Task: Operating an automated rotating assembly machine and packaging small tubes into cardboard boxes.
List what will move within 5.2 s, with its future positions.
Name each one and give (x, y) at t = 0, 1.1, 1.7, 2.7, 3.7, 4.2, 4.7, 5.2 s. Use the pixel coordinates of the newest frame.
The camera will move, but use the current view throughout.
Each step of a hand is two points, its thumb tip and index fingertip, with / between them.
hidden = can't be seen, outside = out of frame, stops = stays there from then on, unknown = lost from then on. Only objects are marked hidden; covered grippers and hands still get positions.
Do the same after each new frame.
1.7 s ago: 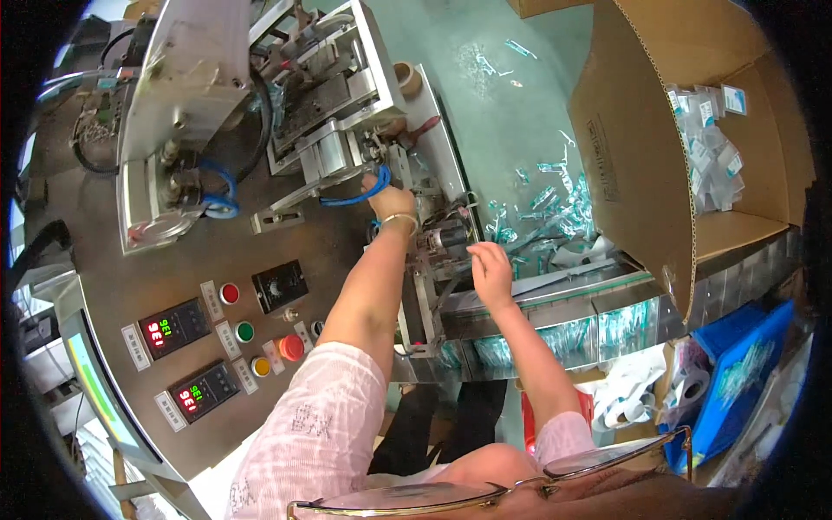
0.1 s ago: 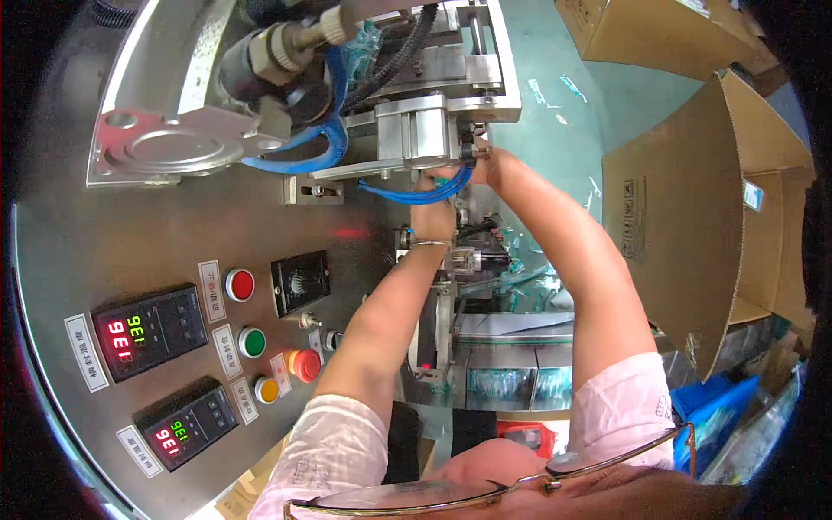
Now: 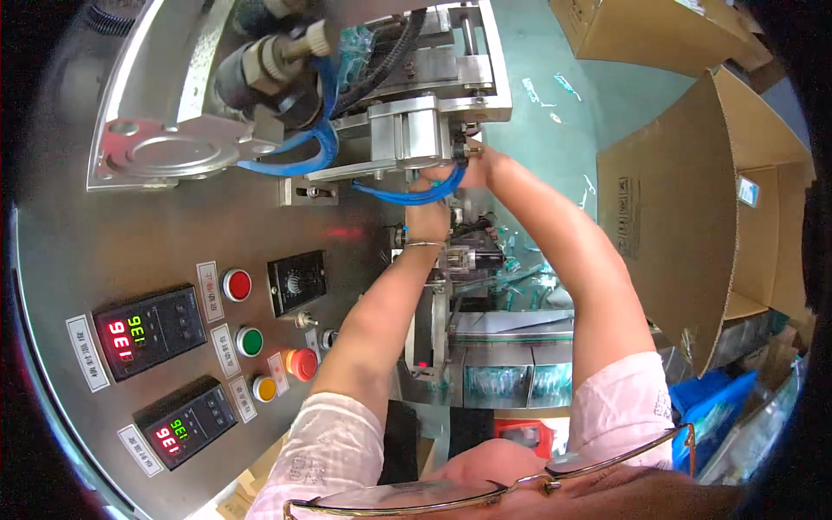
bunch of teal and clear plastic packets: hidden (599, 281) (579, 332) (573, 336) (577, 340) (573, 346) (571, 348) (562, 348)
left hand: (437, 190)/(435, 172) (569, 247)/(556, 218) (443, 187)/(432, 179) (452, 171)/(449, 163) (490, 209)/(453, 200) (462, 220)/(442, 213) (443, 183)/(430, 174) (438, 146)/(430, 146)
right hand: (427, 175)/(417, 163) (608, 270)/(592, 270) (588, 320)/(571, 316) (578, 333)/(560, 326) (570, 334)/(567, 334) (568, 340)/(564, 336) (566, 346)/(563, 342) (557, 344)/(554, 345)

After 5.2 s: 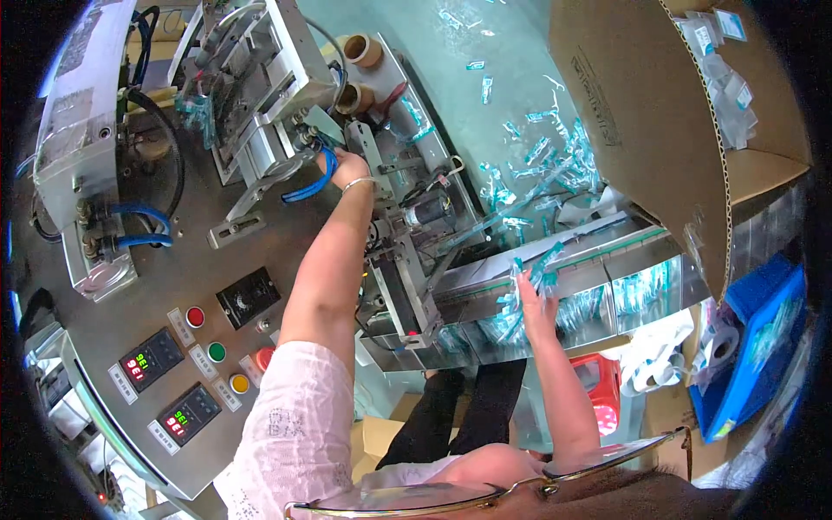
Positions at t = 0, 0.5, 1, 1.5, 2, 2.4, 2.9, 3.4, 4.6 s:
bunch of teal and clear plastic packets: (534, 278) (538, 283) (555, 265) (529, 356) (518, 481) outside (752, 376) (740, 322) hidden
left hand: (340, 147)/(336, 150) (332, 138)/(329, 137) (531, 256)/(526, 236) (517, 369)/(522, 343) (496, 492)/(511, 475) outside (480, 427)/(481, 411) (601, 438)/(596, 420) (470, 425)/(468, 412)
right hand: (525, 277)/(525, 279) (531, 279)/(528, 285) (545, 265)/(540, 255) (523, 366)/(528, 354) (508, 475)/(508, 462) outside/(556, 511) (733, 396)/(746, 388) (753, 334)/(757, 335) (381, 180)/(368, 159)

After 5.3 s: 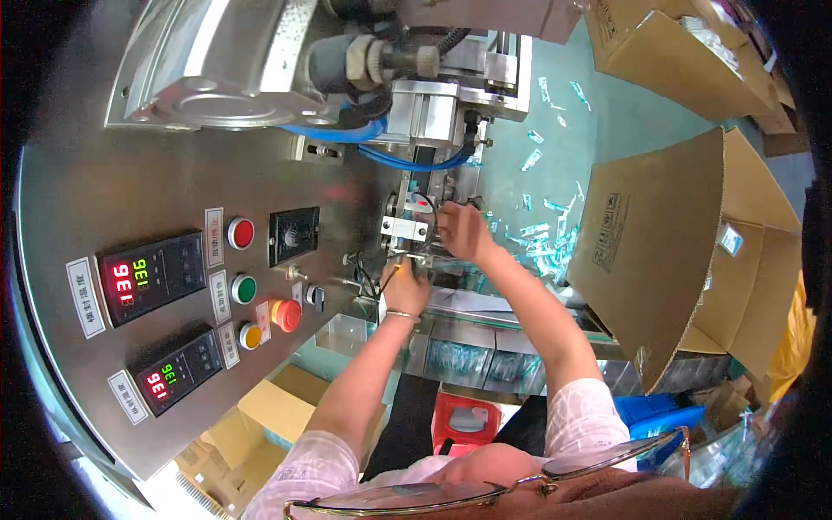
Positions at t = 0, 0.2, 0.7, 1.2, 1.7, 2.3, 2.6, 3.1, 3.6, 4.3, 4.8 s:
small teal and white sealed packet: hidden hidden hidden hidden (411, 184) (453, 183) (495, 244) (520, 337) (478, 396) (567, 489) (562, 478)
left hand: (421, 276)/(409, 259) (417, 275)/(406, 257) (409, 228)/(380, 203) (421, 228)/(382, 200) (423, 234)/(379, 198) (394, 187)/(387, 183) (401, 184)/(389, 183) (399, 168)/(394, 160) (475, 402)/(475, 392) (381, 327)/(369, 324) (382, 351)/(375, 355)
right hand: (445, 224)/(435, 217) (440, 226)/(421, 212) (440, 212)/(429, 208) (428, 218)/(412, 215) (441, 194)/(443, 186) (459, 185)/(458, 175) (501, 243)/(496, 242) (523, 338)/(521, 339) (490, 402)/(491, 398) (568, 486)/(576, 482) (565, 473)/(571, 467)

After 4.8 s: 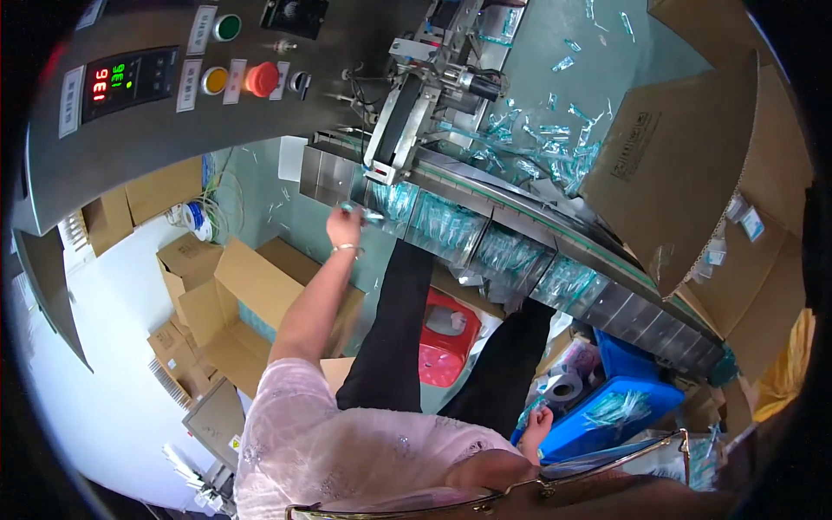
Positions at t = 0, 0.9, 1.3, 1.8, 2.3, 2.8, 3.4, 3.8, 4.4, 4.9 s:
small teal and white sealed packet: (528, 415) (570, 414) (567, 413) (558, 418) (549, 416) (542, 433) hidden hidden hidden hidden
small teal and white sealed packet: (363, 212) (382, 200) hidden hidden hidden hidden hidden hidden hidden hidden
left hand: (366, 207)/(357, 212) (400, 218)/(388, 202) (398, 201)/(385, 188) (400, 202)/(395, 184) (403, 212)/(421, 192) (385, 229)/(390, 208) (403, 303)/(407, 285) (356, 264)/(363, 237) (343, 343)/(345, 323) (303, 316)/(301, 293)
right hand: (532, 409)/(540, 405) (563, 418)/(569, 419) (561, 416)/(568, 416) (558, 416)/(565, 415) (548, 417)/(554, 416) (542, 425)/(544, 428) (592, 429)/(596, 430) (567, 392)/(568, 392) outside (350, 78)/(366, 42)

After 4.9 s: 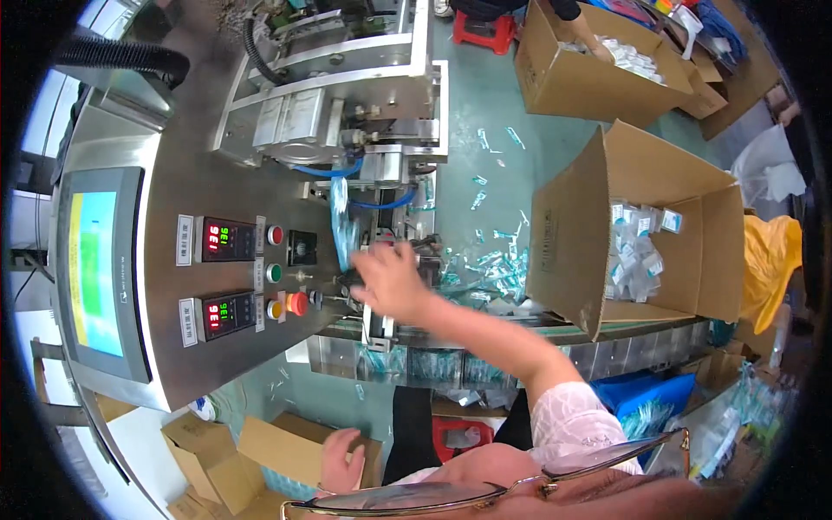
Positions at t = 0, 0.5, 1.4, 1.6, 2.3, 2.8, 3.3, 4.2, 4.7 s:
long teal and clear packaging film strip: (342, 224) (376, 274) (388, 237) (391, 242) (384, 211) (386, 164) (385, 179) (396, 167) (391, 169)
left hand: (365, 450)/(359, 435) (294, 388)/(297, 369) (273, 341)/(276, 317) (264, 343)/(277, 313) (272, 337)/(275, 311) (282, 346)/(280, 321) (284, 343)/(282, 325) (317, 307)/(312, 298) (285, 343)/(288, 320)
right hand: (361, 290)/(364, 263) (399, 399)/(400, 392) (426, 349)/(422, 349) (428, 348)/(426, 349) (408, 316)/(406, 308) (391, 216)/(405, 195) (408, 227)/(402, 208) (428, 222)/(416, 203) (413, 229)/(409, 203)

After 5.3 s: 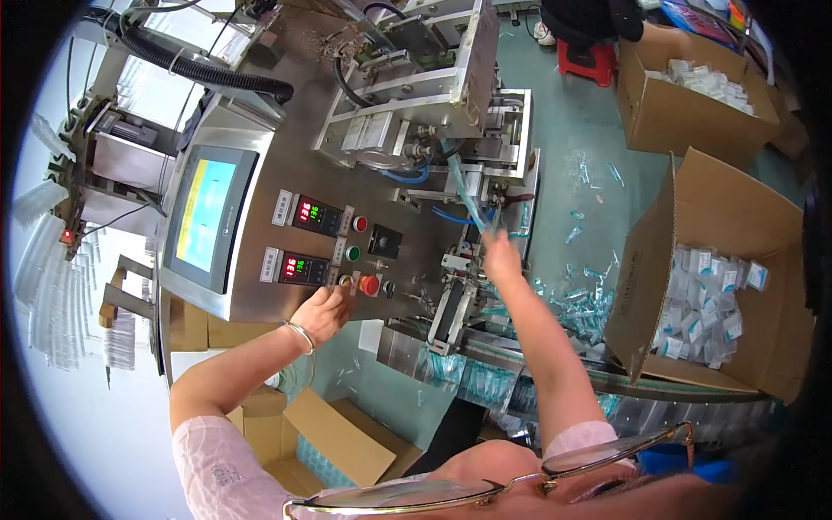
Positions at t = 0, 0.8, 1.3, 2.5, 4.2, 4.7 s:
long teal and clear packaging film strip: (465, 192) (466, 212) (439, 225) (432, 285) hidden hidden
left hand: (337, 318)/(348, 303) (343, 314)/(347, 298) (342, 314)/(347, 299) (337, 311)/(344, 297) (632, 394)/(641, 414) unknown
right hand: (494, 253)/(486, 235) (487, 283)/(484, 257) (455, 329)/(447, 305) (448, 450)/(445, 433) outside unknown

